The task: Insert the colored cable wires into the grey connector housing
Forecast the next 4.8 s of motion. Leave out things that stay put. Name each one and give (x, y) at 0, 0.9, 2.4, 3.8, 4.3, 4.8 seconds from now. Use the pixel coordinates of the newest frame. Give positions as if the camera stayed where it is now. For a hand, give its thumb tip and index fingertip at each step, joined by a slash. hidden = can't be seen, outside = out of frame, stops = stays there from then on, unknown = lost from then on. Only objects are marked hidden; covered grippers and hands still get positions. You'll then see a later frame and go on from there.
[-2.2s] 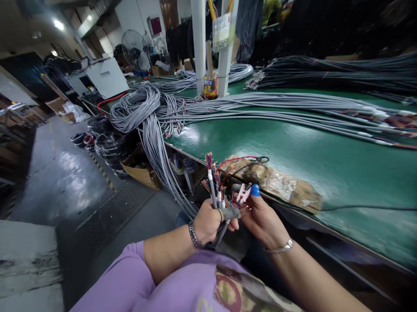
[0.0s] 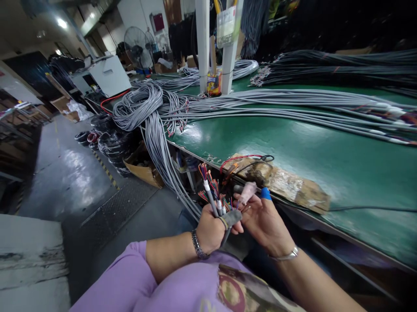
bundle of grey cables with colored wire ends: (214, 201) (216, 196) (216, 197) (211, 208) (209, 209) (215, 197)
left hand: (242, 208)/(239, 225) (243, 202)/(239, 217) (244, 201)/(239, 214) (238, 216)/(235, 221) (241, 226)/(237, 219) (246, 215)/(242, 210)
right hand: (263, 186)/(243, 192) (258, 186)/(241, 193) (256, 187)/(239, 195) (240, 210)/(240, 217) (256, 193)/(244, 201) (258, 182)/(244, 192)

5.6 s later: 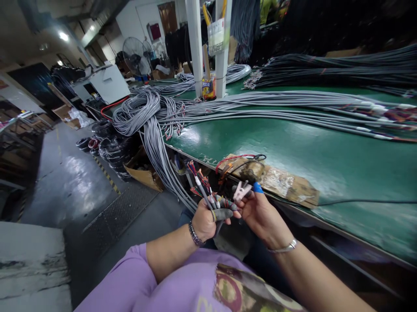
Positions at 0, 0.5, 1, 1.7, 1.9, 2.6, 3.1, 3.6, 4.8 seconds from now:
bundle of grey cables with colored wire ends: (209, 198) (207, 206) (213, 204) (212, 212) (214, 210) (208, 201) (215, 206) (219, 209) (211, 202)
left hand: (235, 212)/(234, 209) (233, 221)/(233, 216) (233, 221)/(232, 210) (230, 227)/(235, 231) (234, 225)/(233, 234) (228, 211)/(226, 224) (236, 219)/(227, 224) (241, 229)/(231, 233) (233, 216)/(226, 227)
right hand: (253, 182)/(240, 190) (259, 195)/(251, 202) (265, 217)/(260, 215) (238, 223)/(238, 225) (232, 230)/(235, 232) (231, 215)/(235, 219) (224, 213)/(229, 215) (225, 216)/(230, 221) (231, 208)/(235, 213)

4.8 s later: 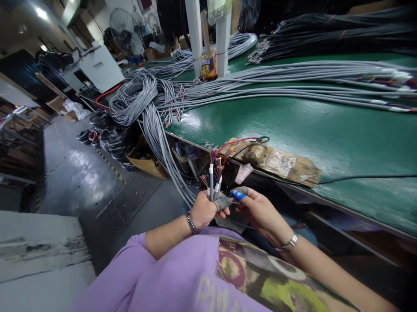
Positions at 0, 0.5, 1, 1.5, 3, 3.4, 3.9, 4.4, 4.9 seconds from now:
bundle of grey cables with colored wire ends: (214, 186) (214, 179) (219, 175) (221, 175) (215, 180) (213, 179) (216, 178) stops
left hand: (235, 198)/(228, 208) (236, 195)/(227, 199) (237, 191)/(231, 194) (241, 192)/(233, 195) (238, 190)/(232, 199) (236, 188)/(233, 199) (240, 186)/(235, 197) stops
right hand: (233, 191)/(237, 196) (254, 168)/(245, 178) (247, 168)/(240, 177) (249, 168)/(241, 177) (256, 162)/(240, 174) (248, 169)/(240, 177) unknown

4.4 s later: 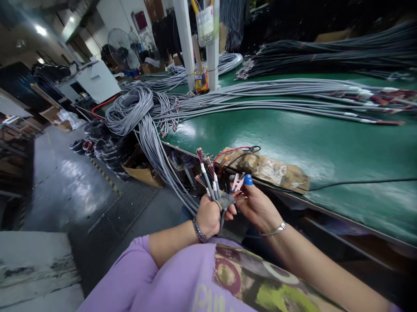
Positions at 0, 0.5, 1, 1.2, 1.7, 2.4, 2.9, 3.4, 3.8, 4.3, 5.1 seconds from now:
bundle of grey cables with colored wire ends: (212, 188) (214, 189) (212, 189) (212, 190) (216, 195) (215, 190) (220, 193) (212, 188) (217, 184) stops
left hand: (234, 196)/(232, 206) (237, 196)/(234, 209) (235, 196)/(232, 209) (235, 198)/(233, 211) (238, 204)/(233, 214) (237, 201)/(232, 209) (242, 203)/(234, 213) (234, 201)/(230, 209) (240, 195)/(234, 204) stops

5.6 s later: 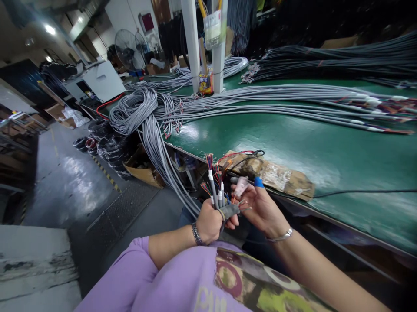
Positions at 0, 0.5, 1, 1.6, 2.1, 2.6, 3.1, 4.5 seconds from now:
left hand: (240, 202)/(234, 213) (236, 195)/(233, 207) (237, 200)/(233, 211) (236, 204)/(233, 214) (243, 210)/(235, 219) (240, 198)/(236, 208) (244, 199)/(237, 208) (235, 201)/(232, 213)
right hand: (251, 177)/(240, 183) (248, 180)/(239, 189) (252, 181)/(237, 189) (244, 190)/(239, 200) (236, 205)/(238, 209) (250, 180)/(240, 193) (249, 177)/(233, 189) (235, 201)/(239, 205)

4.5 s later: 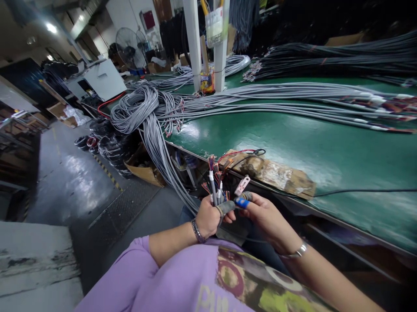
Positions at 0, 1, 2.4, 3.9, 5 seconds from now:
bundle of grey cables with colored wire ends: (216, 192) (218, 186) (214, 188) (225, 198) (218, 195)
left hand: (236, 199)/(233, 211) (238, 195)/(233, 204) (236, 197)/(230, 207) (246, 214)/(238, 221) (241, 207)/(238, 217)
right hand: (235, 199)/(240, 204) (246, 180)/(239, 187) (249, 181)/(241, 190) (238, 206)/(240, 211) (245, 195)/(243, 205)

